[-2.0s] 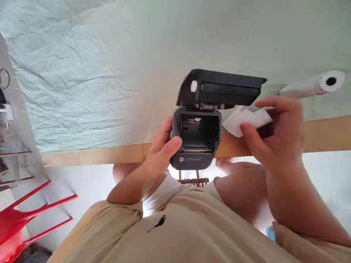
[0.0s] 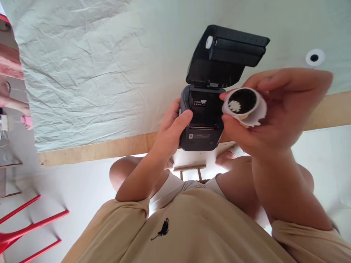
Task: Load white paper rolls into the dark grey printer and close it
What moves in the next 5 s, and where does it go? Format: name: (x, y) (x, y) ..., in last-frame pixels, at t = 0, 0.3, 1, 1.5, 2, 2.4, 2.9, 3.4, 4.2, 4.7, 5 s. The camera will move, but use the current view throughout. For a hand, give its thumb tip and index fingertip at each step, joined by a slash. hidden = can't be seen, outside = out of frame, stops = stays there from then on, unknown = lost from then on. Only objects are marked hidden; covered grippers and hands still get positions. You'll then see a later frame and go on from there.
dark grey portable printer: (205, 104) (203, 106) (204, 105) (202, 118) (199, 116) (203, 113) (210, 110) (205, 108) (206, 108) stops
thin white paper roll with wide core: (243, 107) (211, 107) (203, 119) (202, 138) (198, 135) (205, 120) (210, 126) (285, 93) (254, 86) stops
thick white paper roll with narrow core: (314, 58) (314, 58) (314, 58) (314, 58) (314, 58) (314, 58) (314, 58) (314, 58) (314, 58) (242, 94) (212, 109)
left hand: (187, 103)/(194, 99) (187, 109)/(195, 100) (200, 130)/(182, 87) (191, 118)/(195, 100) (164, 91)/(187, 108) (182, 99)/(196, 103) (193, 123)/(202, 101) (190, 104)/(189, 95) (193, 107)/(192, 96) (192, 109)/(190, 94) (195, 117)/(192, 94)
right hand: (220, 115)/(235, 97) (219, 114)/(208, 113) (246, 121)/(277, 47) (207, 125)/(213, 89) (205, 124)/(210, 85) (235, 109)/(243, 92) (213, 119)/(206, 119) (268, 82)/(268, 75) (281, 71)/(316, 33) unknown

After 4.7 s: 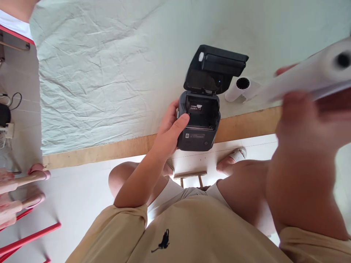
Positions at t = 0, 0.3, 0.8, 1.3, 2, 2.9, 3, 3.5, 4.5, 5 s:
dark grey portable printer: (201, 108) (201, 107) (203, 109) (198, 117) (195, 118) (207, 116) (207, 117) (202, 108) stops
thin white paper roll with wide core: (237, 89) (237, 89) (237, 89) (237, 89) (237, 89) (237, 89) (237, 89) (237, 89) (225, 94) (227, 99)
thick white paper roll with narrow core: (228, 98) (206, 109) (202, 120) (201, 132) (194, 134) (207, 128) (208, 132) (297, 73) (281, 73) (281, 73)
left hand: (188, 109)/(187, 99) (191, 116)/(189, 98) (200, 135)/(187, 96) (193, 131)/(178, 91) (171, 98)/(179, 118) (191, 120)/(199, 109) (192, 119)/(196, 104) (186, 108)/(188, 98) stops

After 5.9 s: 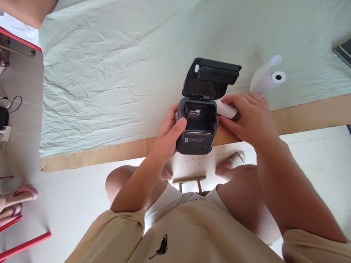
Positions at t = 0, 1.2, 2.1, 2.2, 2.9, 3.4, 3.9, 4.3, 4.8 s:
dark grey portable printer: (200, 115) (199, 114) (201, 115) (201, 117) (198, 126) (197, 121) (196, 121) (199, 117) (204, 121)
thin white paper roll with wide core: (227, 110) (245, 103) (200, 126) (200, 127) (197, 141) (197, 136) (194, 137) (198, 122) (206, 130)
left hand: (185, 113)/(186, 103) (185, 113)/(186, 103) (200, 141)/(183, 97) (202, 141)/(185, 98) (193, 125)/(191, 109) (174, 107)/(187, 105) (175, 101)/(176, 129) (180, 108)/(191, 113) (190, 118)/(196, 116)
right hand: (221, 114)/(221, 105) (225, 115)/(229, 84) (236, 111)/(248, 67) (247, 112)/(257, 64) (202, 131)/(202, 101) (203, 127)/(207, 94) (202, 132)/(209, 96) (227, 114)/(227, 119) (214, 133)/(203, 124)

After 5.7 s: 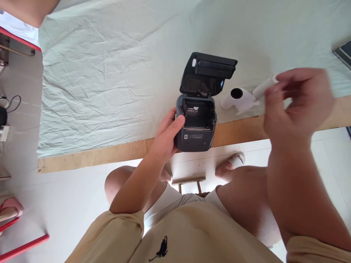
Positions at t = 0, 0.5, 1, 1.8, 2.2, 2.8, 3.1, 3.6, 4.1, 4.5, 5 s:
dark grey portable printer: (198, 112) (197, 112) (198, 112) (198, 111) (198, 113) (198, 122) (195, 123) (193, 120) (196, 117) (201, 117) (203, 119)
thick white paper roll with narrow core: (265, 86) (261, 87) (262, 85) (222, 116) (201, 122) (198, 135) (196, 140) (196, 135) (196, 125) (201, 126) (219, 127)
left hand: (184, 110)/(189, 112) (183, 111)/(189, 111) (182, 111)/(188, 112) (188, 116)/(187, 108) (186, 119)/(188, 107) (199, 143)/(181, 98) (191, 130)/(186, 108) (171, 104)/(185, 110) (173, 105)/(186, 115) (187, 120)/(194, 113) (186, 115)/(189, 107)
right hand: (250, 94)/(261, 78) (248, 102)/(255, 77) (248, 98)/(266, 65) (220, 114)/(221, 101) (206, 120)/(202, 127) (239, 113)/(240, 88) (199, 121)/(218, 119) (200, 123)/(213, 116) (219, 115)/(225, 109) (216, 114)/(208, 119) (215, 131)/(205, 120)

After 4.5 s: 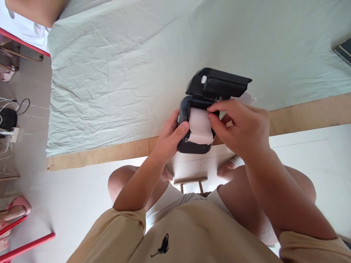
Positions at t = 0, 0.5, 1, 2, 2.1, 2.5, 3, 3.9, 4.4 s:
thin white paper roll with wide core: (246, 99) (246, 99) (246, 99) (232, 96) (231, 100) (233, 103) (206, 117) (206, 109) (201, 121)
thick white paper roll with narrow core: (200, 123) (218, 122) (289, 80) (260, 83) stops
left hand: (187, 118)/(194, 112) (186, 114)/(189, 106) (183, 107)/(185, 106) (185, 107)/(186, 105) (185, 108)/(186, 105) (186, 106)/(187, 105) (188, 115)/(186, 103) (191, 116)/(193, 103) (197, 131)/(187, 103)
right hand: (215, 112)/(208, 118) (215, 129)/(205, 118) (251, 84)/(264, 80) (223, 105)/(233, 86) (225, 107)/(232, 89) (223, 111)/(224, 92) (212, 116)/(197, 113) (213, 109)/(205, 114) (221, 126)/(215, 123)

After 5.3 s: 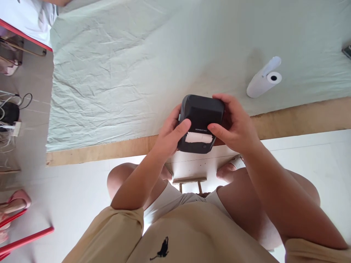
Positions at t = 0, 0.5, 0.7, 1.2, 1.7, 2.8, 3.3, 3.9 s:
dark grey portable printer: (200, 123) (199, 122) (198, 120) (208, 118) (200, 109) (203, 111) stops
thin white paper roll with wide core: (199, 137) (197, 138) (197, 136) (204, 129) (271, 94) (233, 98) stops
thick white paper roll with narrow core: (264, 84) (264, 84) (264, 84) (264, 84) (264, 84) (265, 83) (265, 85) (336, 64)
left hand: (186, 115)/(195, 106) (180, 100)/(188, 115) (176, 99)/(186, 115) (196, 119)/(201, 114) (187, 102)/(192, 105) (189, 104)/(192, 105) stops

